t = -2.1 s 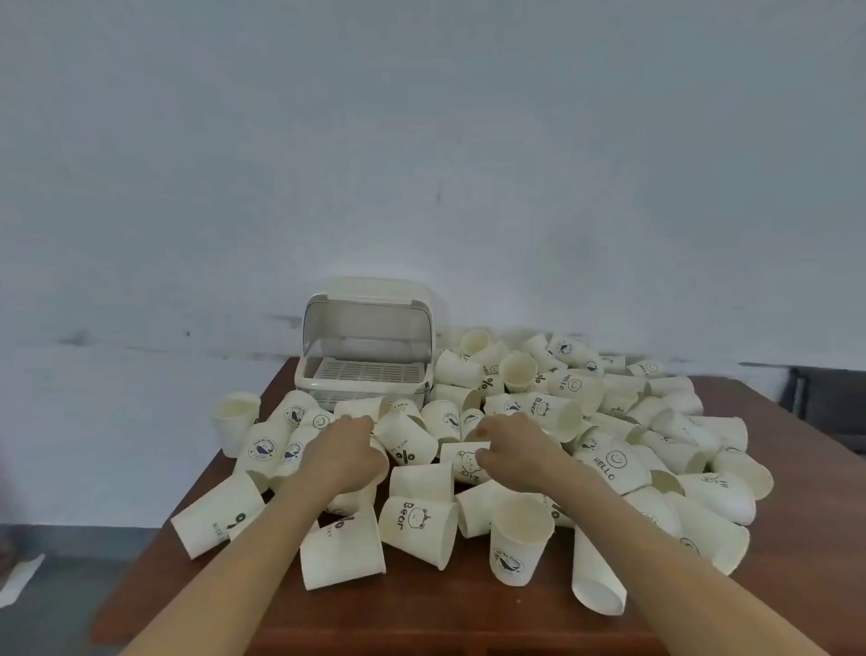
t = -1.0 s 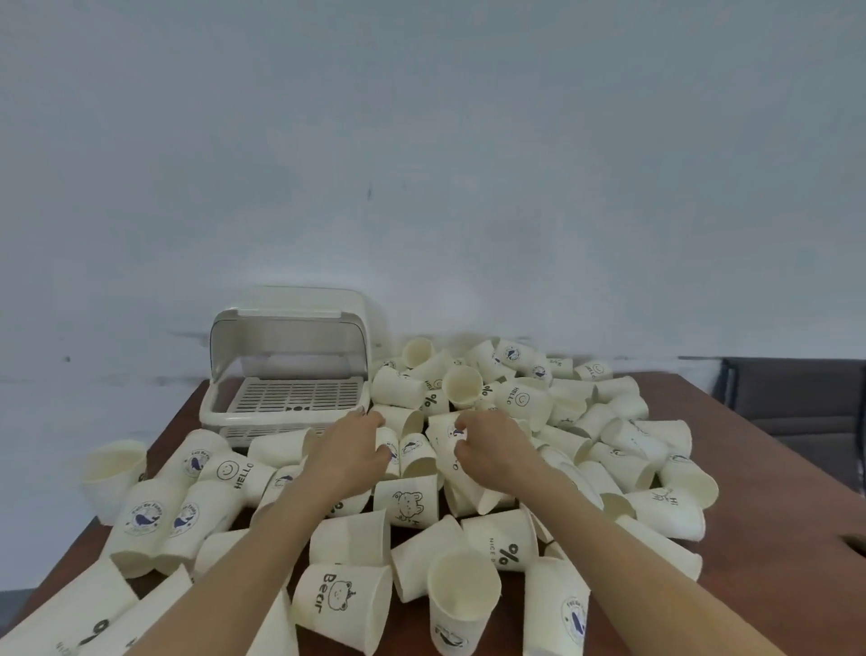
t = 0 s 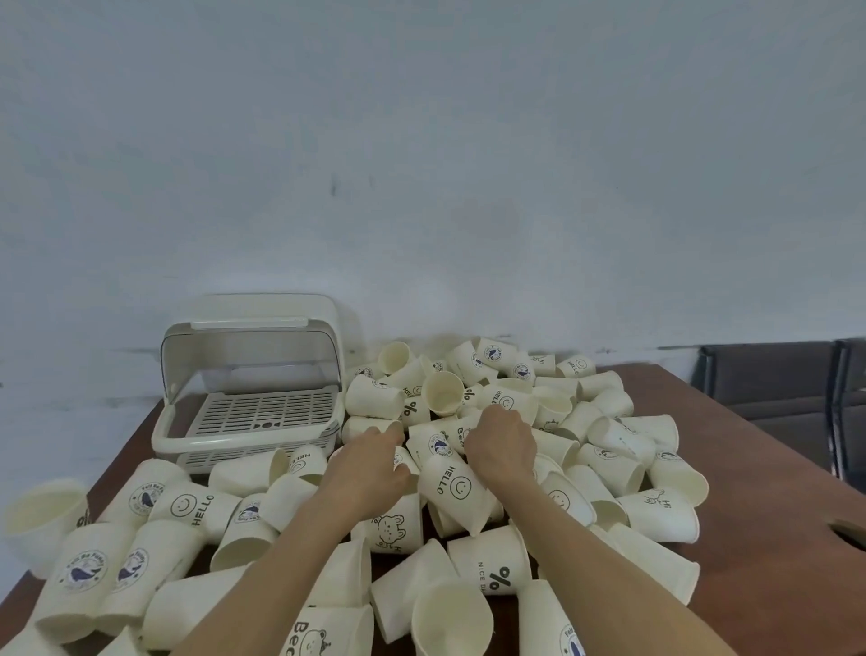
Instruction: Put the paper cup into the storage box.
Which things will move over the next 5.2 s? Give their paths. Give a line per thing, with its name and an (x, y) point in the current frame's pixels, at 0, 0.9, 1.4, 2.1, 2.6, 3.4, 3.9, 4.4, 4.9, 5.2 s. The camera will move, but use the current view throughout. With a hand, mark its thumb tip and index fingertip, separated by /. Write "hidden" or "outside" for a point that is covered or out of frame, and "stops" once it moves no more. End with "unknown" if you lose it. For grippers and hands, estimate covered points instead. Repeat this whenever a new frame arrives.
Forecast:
white paper cup with bear drawing: (442, 392) (449, 390) (442, 384) (289, 385) (228, 390) (235, 408) (234, 410) (237, 411) (235, 409) (222, 412)
white paper cup with cartoon print: (467, 430) (505, 391) (491, 381) (366, 373) (295, 379) (281, 398) (279, 406) stops
left hand: (404, 456)/(403, 429) (437, 408)/(439, 409) (409, 383)/(421, 381) (268, 367)/(266, 377) (205, 401)/(209, 408) (191, 424)/(211, 418) (191, 423)/(208, 416) (192, 423)/(207, 417) (207, 428)/(197, 401) (218, 421)/(218, 402)
right hand: (485, 432)/(483, 434) (516, 396)/(514, 400) (508, 388)/(500, 393) (382, 379)/(379, 387) (303, 380)/(305, 388) (296, 403)/(289, 405) (290, 412)/(285, 426) (287, 410)/(286, 419) (298, 425)/(289, 403) (316, 429)/(301, 429)

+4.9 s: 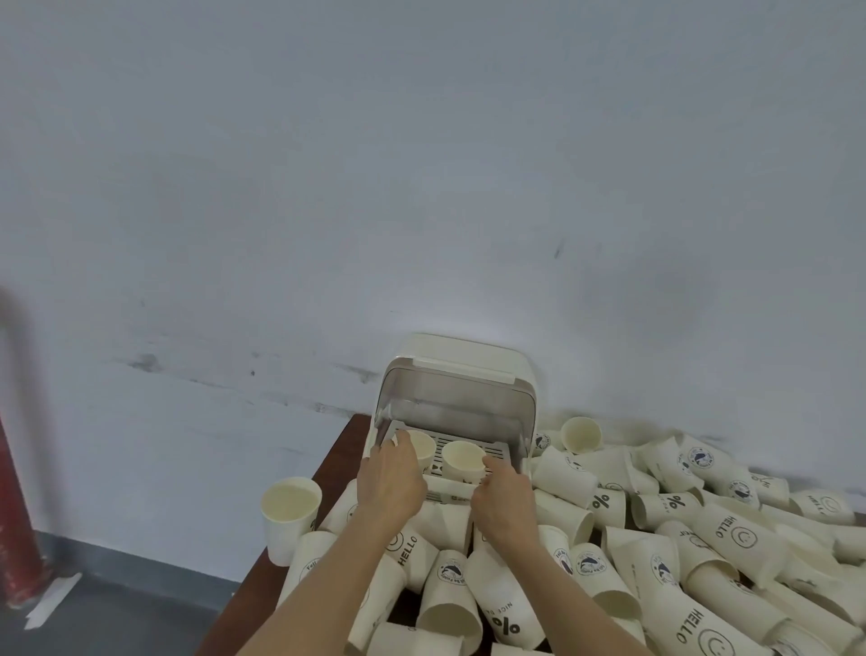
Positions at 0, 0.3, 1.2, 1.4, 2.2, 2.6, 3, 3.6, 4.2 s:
paper cup with HELLO smiley: outside outside outside outside outside outside outside outside (704, 648)
left hand: (409, 467)/(402, 437) (429, 467)/(427, 446) (454, 542)/(455, 497) (452, 547)/(455, 503) (596, 647)/(629, 632) outside outside outside outside
right hand: (492, 490)/(481, 461) (524, 508)/(506, 501) (619, 597)/(603, 560) (625, 603)/(610, 554) (751, 647)/(728, 595) outside/(784, 635) outside/(782, 638) outside/(777, 654) (727, 640)/outside

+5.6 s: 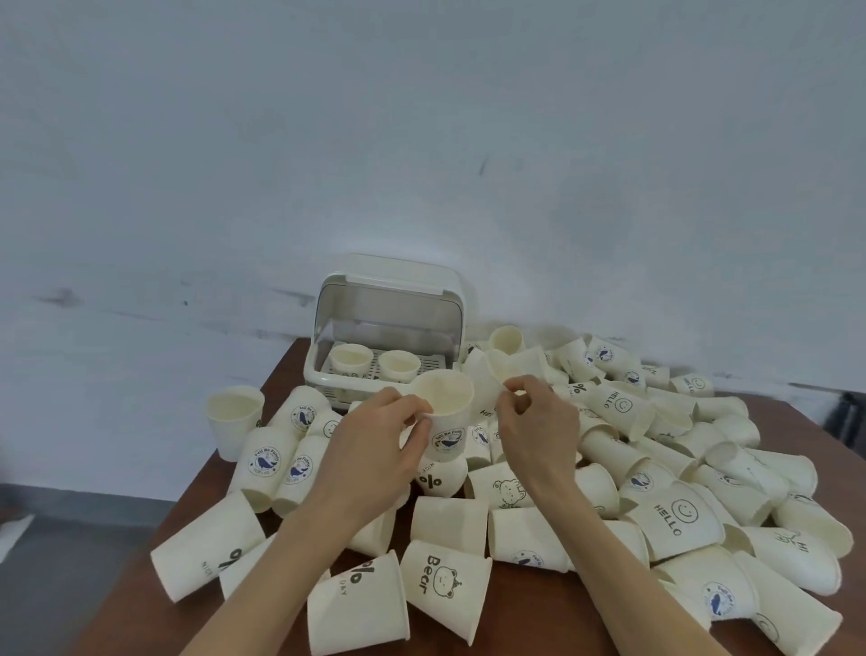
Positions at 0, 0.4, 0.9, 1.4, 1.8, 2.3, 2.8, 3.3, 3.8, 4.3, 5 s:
paper cup with blue whale logo: (444, 413) (408, 393) (367, 360) (352, 344) (348, 327) (353, 335) (351, 357) stops
paper cup with HELLO smiley: (487, 381) (457, 372) (411, 341) (401, 343) (400, 362) stops
left hand: (428, 416)/(436, 411) (392, 391)/(398, 390) (351, 355)/(355, 356) (335, 337)/(339, 340) (330, 312)/(332, 317) (332, 333)/(336, 327) (329, 364)/(336, 358) (335, 368)/(338, 344) (379, 362)/(383, 344) (485, 385)/(485, 356) (567, 433)/(570, 402)
right hand: (510, 394)/(502, 389) (472, 381)/(465, 378) (429, 339)/(422, 335) (422, 345)/(415, 346) (419, 371)/(411, 372) (420, 374)/(410, 371) (419, 375)/(409, 365) (417, 379)/(403, 355) (444, 379)/(436, 357) (539, 412)/(534, 378) (654, 461)/(643, 433)

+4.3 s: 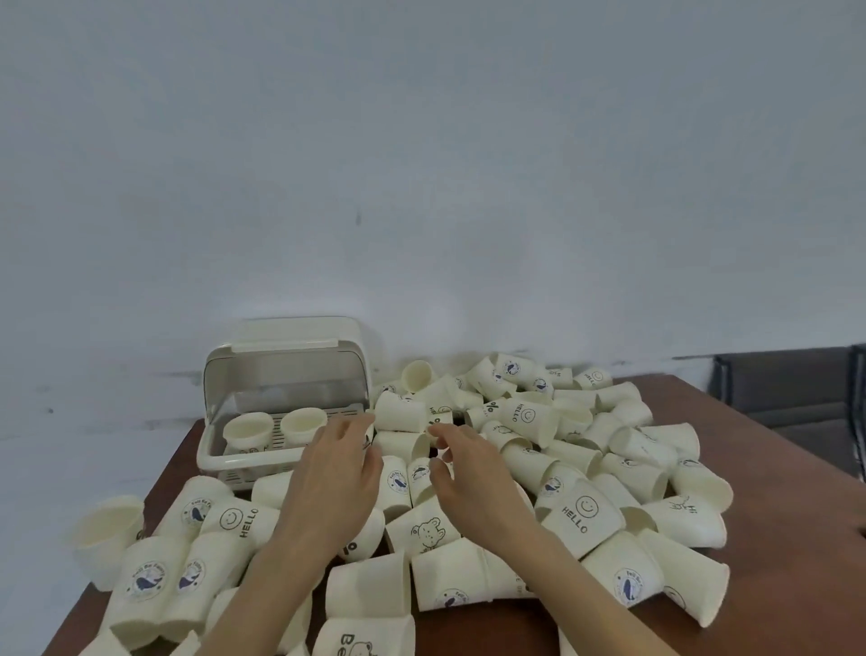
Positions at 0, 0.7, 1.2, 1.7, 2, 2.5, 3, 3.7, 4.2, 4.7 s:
paper cup with blue whale logo: hidden (594, 644) (594, 644) (594, 644) (594, 644) outside (592, 641) (556, 586) (466, 529) (366, 465)
paper cup with HELLO smiley: (582, 517) (582, 517) (573, 521) (573, 521) (573, 516) (569, 520) (566, 503) (556, 471) (497, 459) (430, 452)
left hand: (375, 436)/(374, 404) (462, 463)/(463, 431) (483, 477)/(484, 444) (524, 508)/(529, 486) (588, 563)/(584, 552) (598, 577)/(581, 582) (588, 547)/(573, 568) (555, 502)/(545, 518) (460, 462)/(458, 480) (377, 447)/(382, 453)
right hand: (433, 449)/(426, 415) (547, 469)/(535, 444) (607, 486)/(615, 479) (606, 482)/(614, 471) (606, 485)/(610, 482) (603, 488)/(613, 479) (598, 498)/(603, 488) (591, 453)/(586, 460) (526, 441)/(521, 450) (451, 431)/(447, 438)

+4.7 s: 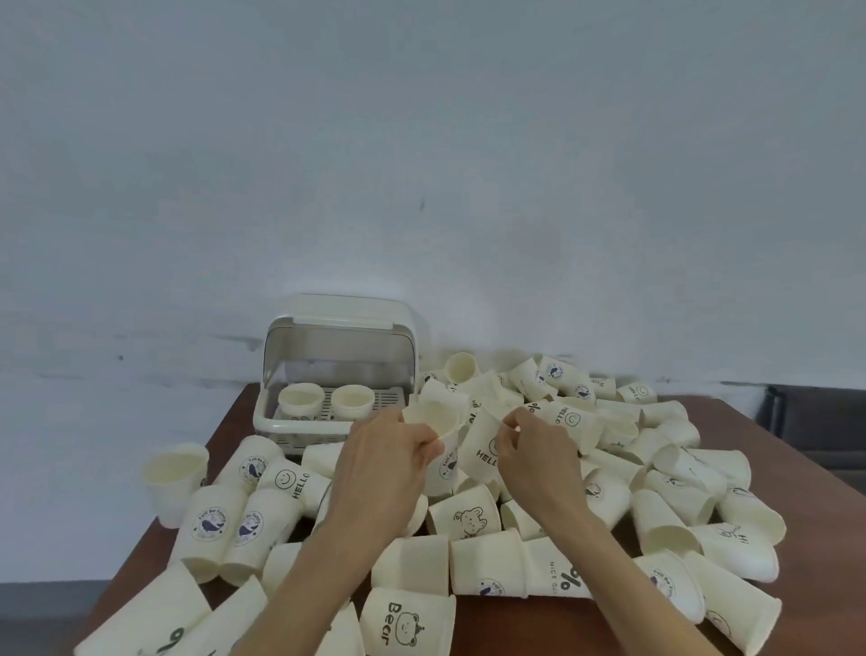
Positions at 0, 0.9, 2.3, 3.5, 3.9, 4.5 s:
paper cup with blue whale logo: (436, 444) (320, 419) (301, 370) (301, 398) stops
paper cup with HELLO smiley: (484, 441) (373, 389) (350, 399) stops
left hand: (443, 428)/(444, 435) (315, 413)/(317, 427) (291, 366)/(291, 376) (314, 394)/(309, 383) (381, 411)/(381, 401) (444, 492)/(441, 456)
right hand: (508, 424)/(502, 430) (390, 381)/(384, 385) (364, 402)/(363, 406) (390, 404)/(382, 390) (441, 422)/(432, 402) (486, 502)/(473, 473)

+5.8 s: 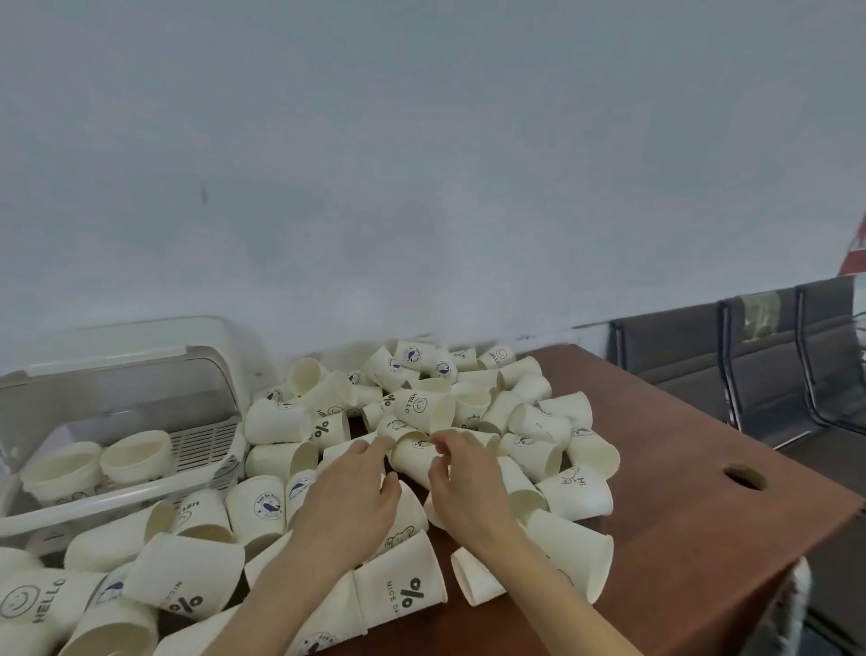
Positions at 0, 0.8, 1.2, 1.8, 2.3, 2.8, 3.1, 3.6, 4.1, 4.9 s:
paper cup with HELLO smiley: (422, 408) (430, 410) (429, 395) (350, 430) (291, 456) (251, 457) (236, 460) (213, 457) (135, 483) (25, 505)
white paper cup: (279, 421) (279, 421) (279, 421) (279, 421) (279, 421) (279, 421) (279, 421) (262, 403) (187, 422) (135, 434)
left hand: (394, 459)/(400, 429) (417, 423)/(425, 417) (403, 405)/(413, 398) (337, 425)/(340, 433) (274, 452)/(273, 469) (224, 460)/(227, 473) (205, 461)/(210, 472) (181, 452)/(185, 473) (96, 485)/(113, 501) outside
right hand: (439, 453)/(427, 431) (479, 436)/(469, 415) (478, 430)/(467, 411) (409, 436)/(400, 417) (353, 429)/(342, 414) (272, 402)/(258, 387) (276, 413)/(256, 404) (277, 400)/(276, 406) (198, 446)/(194, 455) (145, 440)/(147, 450)

